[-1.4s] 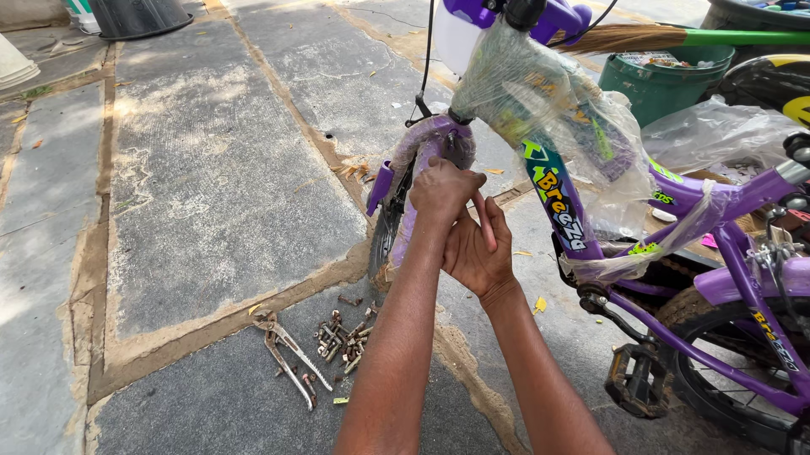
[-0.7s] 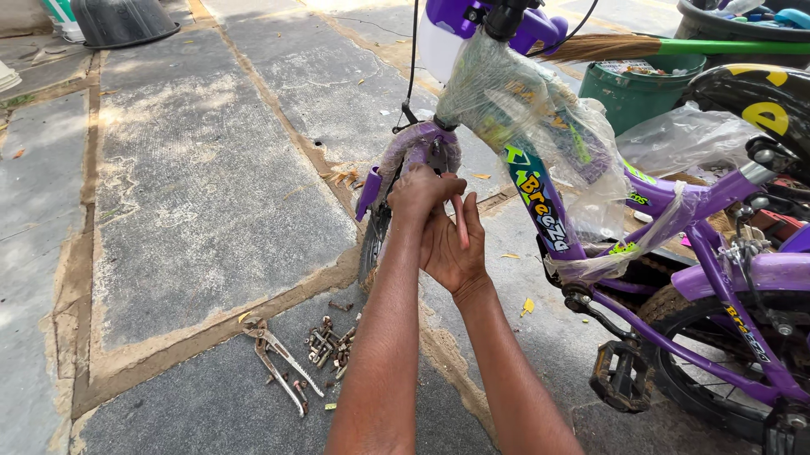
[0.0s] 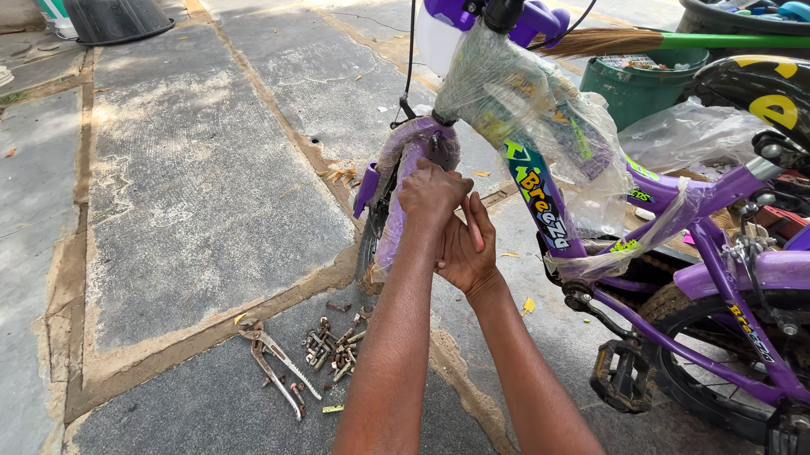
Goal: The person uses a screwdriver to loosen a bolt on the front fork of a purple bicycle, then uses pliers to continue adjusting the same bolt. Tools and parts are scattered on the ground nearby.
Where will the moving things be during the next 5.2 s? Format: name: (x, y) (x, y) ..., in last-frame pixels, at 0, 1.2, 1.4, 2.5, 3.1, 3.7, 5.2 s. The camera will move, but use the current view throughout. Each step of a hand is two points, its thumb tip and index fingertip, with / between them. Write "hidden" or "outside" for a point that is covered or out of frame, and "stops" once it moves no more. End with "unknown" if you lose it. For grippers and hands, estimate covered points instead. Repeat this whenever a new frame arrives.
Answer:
pink-handled pliers: (464, 207) (456, 192) (456, 188) (451, 184) (461, 221) (468, 255) (460, 181)
left hand: (472, 184)/(422, 174) (464, 161)/(447, 190) (440, 154)/(428, 176) (434, 194)/(394, 172) (437, 196)/(394, 178) (435, 195)/(395, 177) (440, 173)/(427, 191)
right hand: (479, 193)/(421, 199) (462, 175)/(433, 203) (465, 179)/(433, 191) (436, 203)/(452, 198) (454, 250)/(480, 213) (448, 270)/(475, 283) (485, 192)/(470, 204)

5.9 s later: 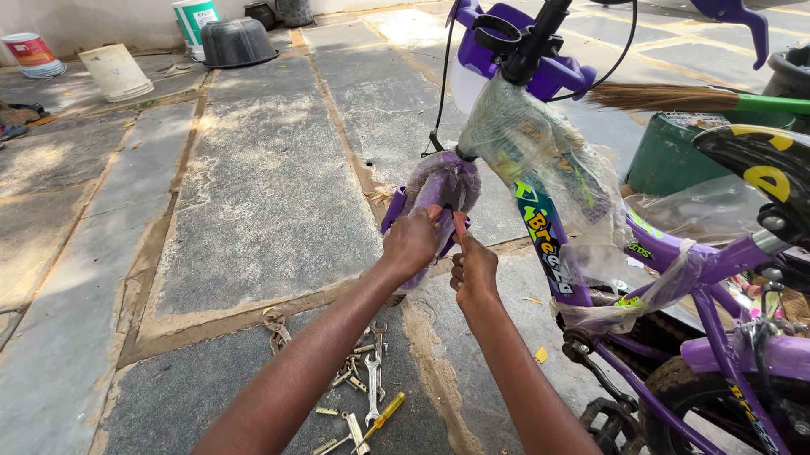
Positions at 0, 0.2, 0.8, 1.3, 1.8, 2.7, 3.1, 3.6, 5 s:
left hand: (430, 225)/(424, 223) (437, 223)/(428, 224) (446, 225)/(433, 227) (451, 225)/(443, 226) (449, 226)/(441, 229) (457, 230)/(466, 234) (460, 229)/(468, 227) (454, 218)/(472, 216) (454, 208)/(465, 217)
right hand: (468, 232)/(454, 236) (472, 233)/(456, 235) (475, 233)/(464, 237) (478, 234)/(464, 236) (475, 233)/(467, 239) (476, 235)/(469, 232) (479, 233)/(483, 231) (488, 239)/(458, 240) (413, 257)/(461, 220)

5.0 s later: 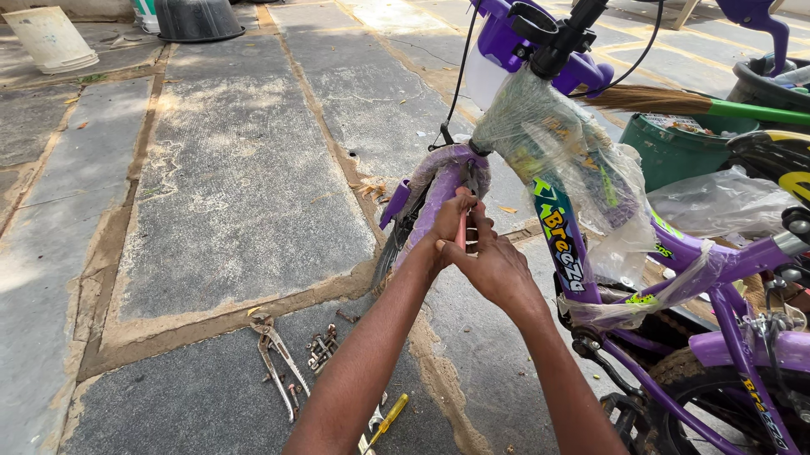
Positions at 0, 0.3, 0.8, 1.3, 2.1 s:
pink-handled pliers: (470, 212) (472, 211) (479, 199) (483, 203) (475, 208)
left hand: (472, 198)/(480, 207) (482, 204)/(469, 205) (504, 213)/(475, 192) (511, 207)/(456, 187) (510, 213)/(494, 216)
right hand: (440, 249)/(482, 210) (463, 246)/(479, 224) (507, 233)/(477, 235) (499, 222)/(496, 239) (491, 227)/(462, 232)

